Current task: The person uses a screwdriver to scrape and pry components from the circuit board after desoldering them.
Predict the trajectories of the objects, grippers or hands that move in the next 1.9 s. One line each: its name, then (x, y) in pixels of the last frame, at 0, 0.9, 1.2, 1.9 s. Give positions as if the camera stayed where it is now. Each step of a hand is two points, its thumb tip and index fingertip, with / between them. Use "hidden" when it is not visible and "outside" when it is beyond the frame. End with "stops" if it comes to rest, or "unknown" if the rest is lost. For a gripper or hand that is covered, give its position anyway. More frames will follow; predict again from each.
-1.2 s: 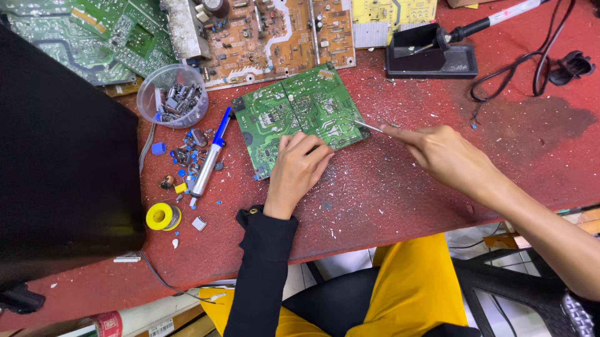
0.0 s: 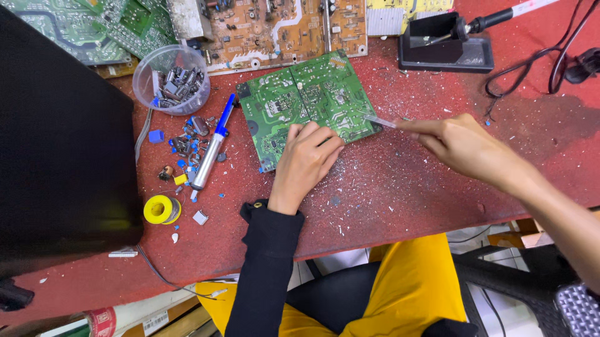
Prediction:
yellow and black screwdriver: (422, 135) (438, 116) (433, 135) (416, 155)
small green circuit board: (307, 107) (297, 105) stops
left hand: (344, 146)/(337, 151) (317, 153)/(315, 155) stops
right hand: (419, 137)/(398, 122) (390, 120)/(385, 114) (378, 126)/(367, 125) (360, 139)/(351, 137)

